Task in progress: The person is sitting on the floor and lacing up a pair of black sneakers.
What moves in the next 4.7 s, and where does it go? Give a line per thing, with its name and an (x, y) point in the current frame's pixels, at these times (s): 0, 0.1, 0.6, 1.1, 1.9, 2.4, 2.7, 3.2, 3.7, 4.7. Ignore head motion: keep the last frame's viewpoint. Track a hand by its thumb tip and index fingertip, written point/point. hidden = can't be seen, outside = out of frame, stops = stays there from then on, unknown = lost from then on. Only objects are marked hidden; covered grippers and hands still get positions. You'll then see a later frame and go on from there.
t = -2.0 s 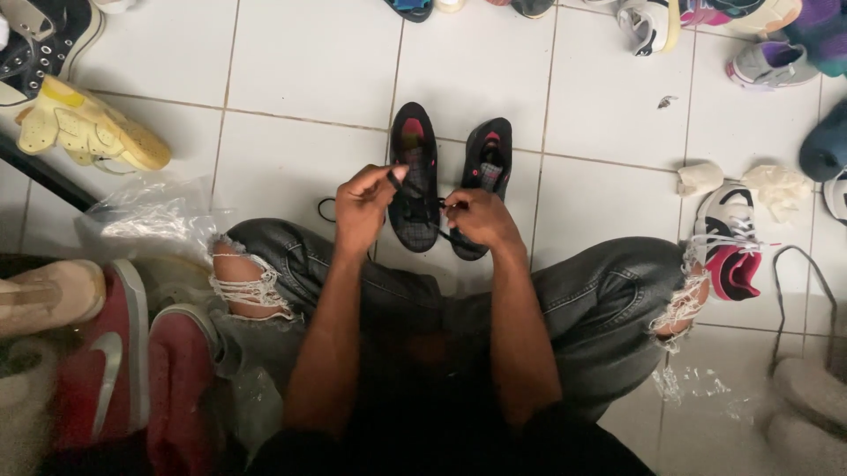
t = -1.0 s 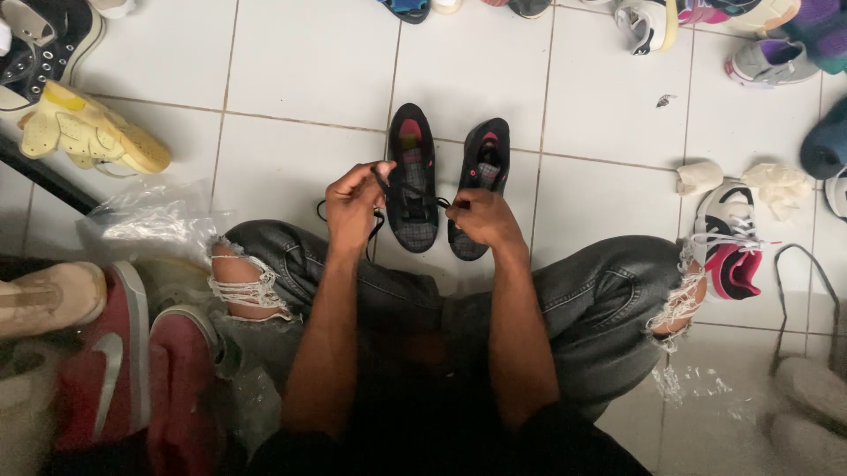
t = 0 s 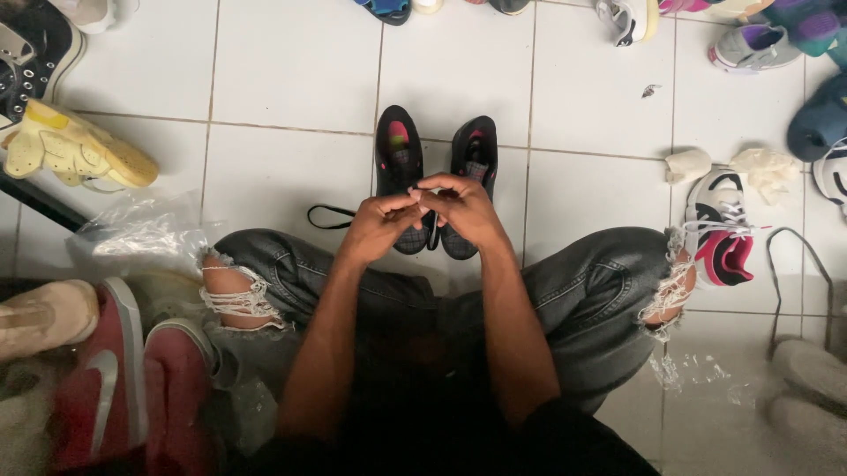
black shoelace: (426, 219) (427, 210) (430, 206) (418, 207) (400, 203) stops
left hand: (420, 212)/(425, 201) (424, 213)/(426, 205) (439, 221)/(438, 219) (401, 195)/(404, 179) (388, 186)/(379, 192) (364, 192)/(373, 192) (367, 193)/(377, 191) (368, 194)/(378, 191) (368, 196)/(378, 191) (376, 198)/(384, 192)
right hand: (417, 196)/(416, 186) (418, 184)/(421, 176) (431, 168)/(433, 166) (437, 169)/(436, 162) (413, 181)/(407, 174) (408, 191)/(401, 188) (400, 195)/(392, 191) stops

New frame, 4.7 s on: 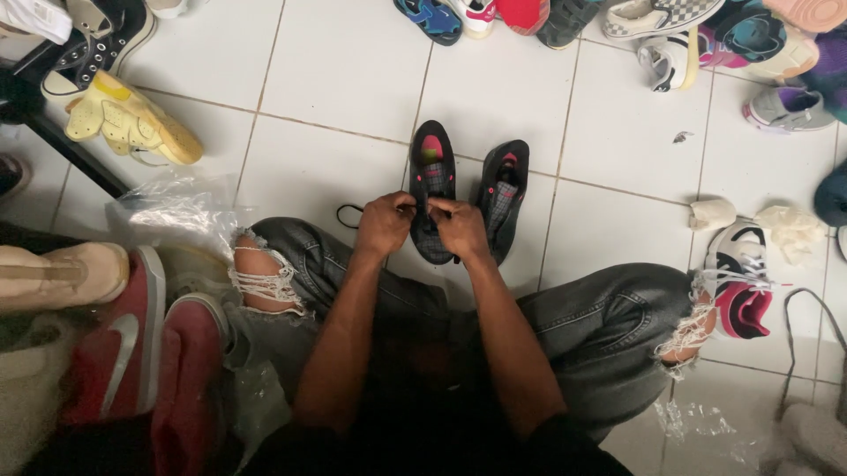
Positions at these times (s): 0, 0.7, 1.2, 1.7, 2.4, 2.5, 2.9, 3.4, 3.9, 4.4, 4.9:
left hand: (409, 206)/(416, 202) (405, 203)/(407, 200) (400, 194)/(404, 190) (384, 178)/(387, 175) (412, 202)/(411, 202) (411, 199)/(411, 203) (393, 185)/(399, 196) (408, 184)/(403, 194) (411, 199)/(409, 203) stops
right hand: (433, 206)/(428, 198) (435, 209)/(433, 206) (451, 214)/(446, 209) (459, 212)/(455, 209) (459, 213)/(457, 214) (459, 215)/(457, 217) (458, 220)/(456, 219) (465, 208)/(461, 217) (471, 191)/(466, 205) (480, 192)/(468, 181) (470, 194)/(471, 175)

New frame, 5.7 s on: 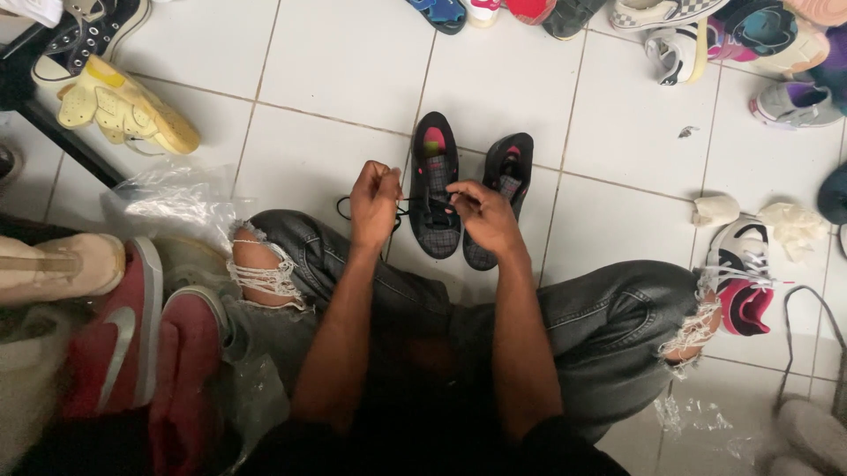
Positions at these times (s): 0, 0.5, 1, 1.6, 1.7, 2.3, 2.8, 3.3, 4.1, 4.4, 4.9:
left hand: (392, 171)/(393, 186) (417, 196)/(415, 191) (400, 183)/(408, 199) (384, 176)/(392, 188) (383, 175)/(391, 186) (379, 168)/(379, 163) (407, 200)/(393, 196) (414, 192)/(410, 196) (401, 193)/(395, 182) (406, 206)/(405, 198) (417, 196)/(426, 193)
right hand: (459, 197)/(446, 186) (461, 195)/(453, 183) (457, 191)/(460, 181) (447, 189)/(462, 181) (449, 189)/(463, 180) (452, 180)/(464, 187) (460, 193)/(463, 191) (437, 192)/(456, 202) (437, 196)/(454, 200) (432, 207)/(434, 196) (443, 181)/(445, 178)

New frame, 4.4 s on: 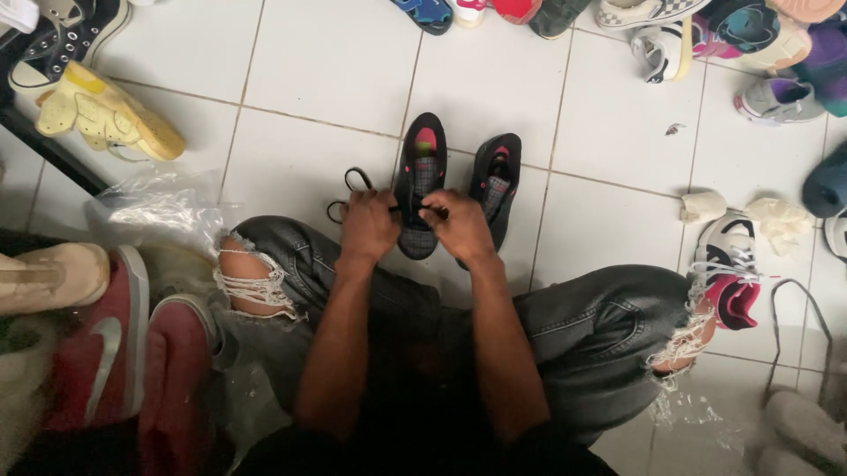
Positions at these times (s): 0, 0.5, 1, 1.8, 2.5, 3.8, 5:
black shoelace: (412, 212) (421, 209) (442, 209) (445, 194) (444, 200) stops
left hand: (396, 210)/(395, 202) (407, 200)/(415, 198) (408, 198)/(412, 199) (402, 193)/(401, 210) (400, 201)/(404, 178) (419, 205)/(427, 201) (438, 198)/(441, 192)
right hand: (422, 210)/(424, 199) (433, 185)/(435, 181) (465, 176)/(461, 176) (478, 177)/(478, 178) (469, 173)/(463, 172) (438, 188)/(438, 187) (442, 195)/(443, 193)

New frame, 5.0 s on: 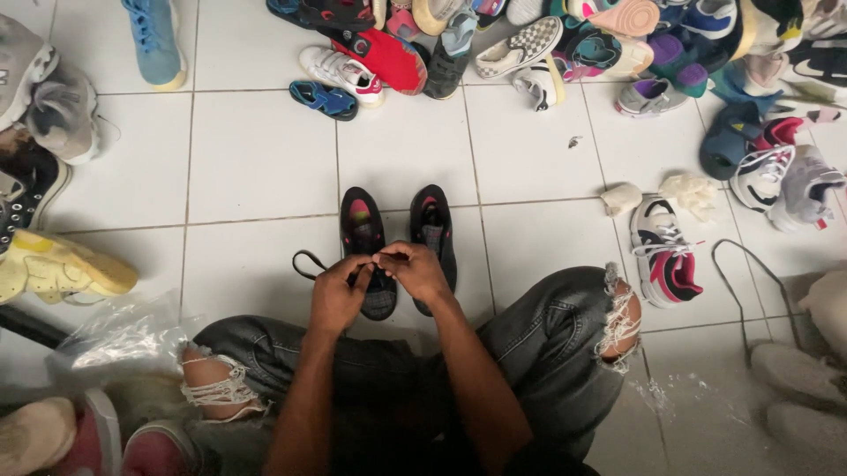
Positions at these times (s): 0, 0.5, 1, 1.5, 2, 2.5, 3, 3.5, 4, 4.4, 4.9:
left hand: (371, 261)/(374, 255) (356, 266)/(359, 258) (358, 260)/(364, 255) (363, 263)/(373, 257) (370, 260)/(379, 254) (372, 263)/(377, 255) (372, 263)/(374, 256) (365, 263)/(367, 257) (362, 259)/(367, 258) (348, 250)/(356, 248) (339, 248)/(348, 241)
right hand: (376, 257)/(379, 255) (376, 255)/(380, 252) (394, 255)/(391, 249) (390, 259)/(385, 252) (389, 260)/(386, 254) (404, 245)/(402, 239) (386, 257)/(390, 250) (399, 255)/(398, 252) (411, 228)/(407, 233) (426, 221)/(422, 222) (386, 269)/(390, 269)

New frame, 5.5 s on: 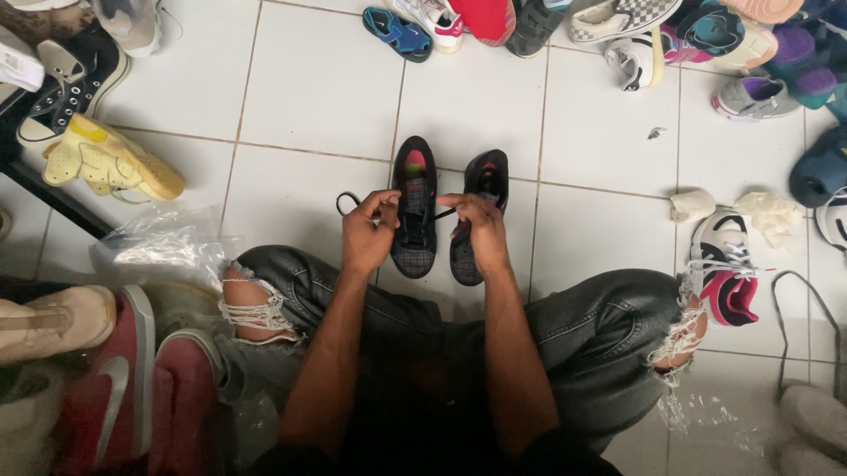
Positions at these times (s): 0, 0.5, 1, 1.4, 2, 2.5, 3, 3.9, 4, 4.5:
left hand: (389, 202)/(399, 194) (397, 207)/(407, 199) (402, 212)/(408, 202) (400, 213)/(408, 203) (390, 219)/(393, 211) (393, 217)/(391, 213) (387, 219)/(387, 220) (409, 214)/(407, 204) (421, 226)/(421, 209) (421, 214)/(422, 210)
right hand: (455, 205)/(438, 196) (437, 218)/(449, 213) (444, 222)/(444, 229) (452, 210)/(442, 222) (452, 195)/(455, 207) (433, 219)/(434, 216) (435, 225)/(435, 223) (436, 216)/(436, 228) (436, 220)/(432, 232) (446, 203)/(435, 219)

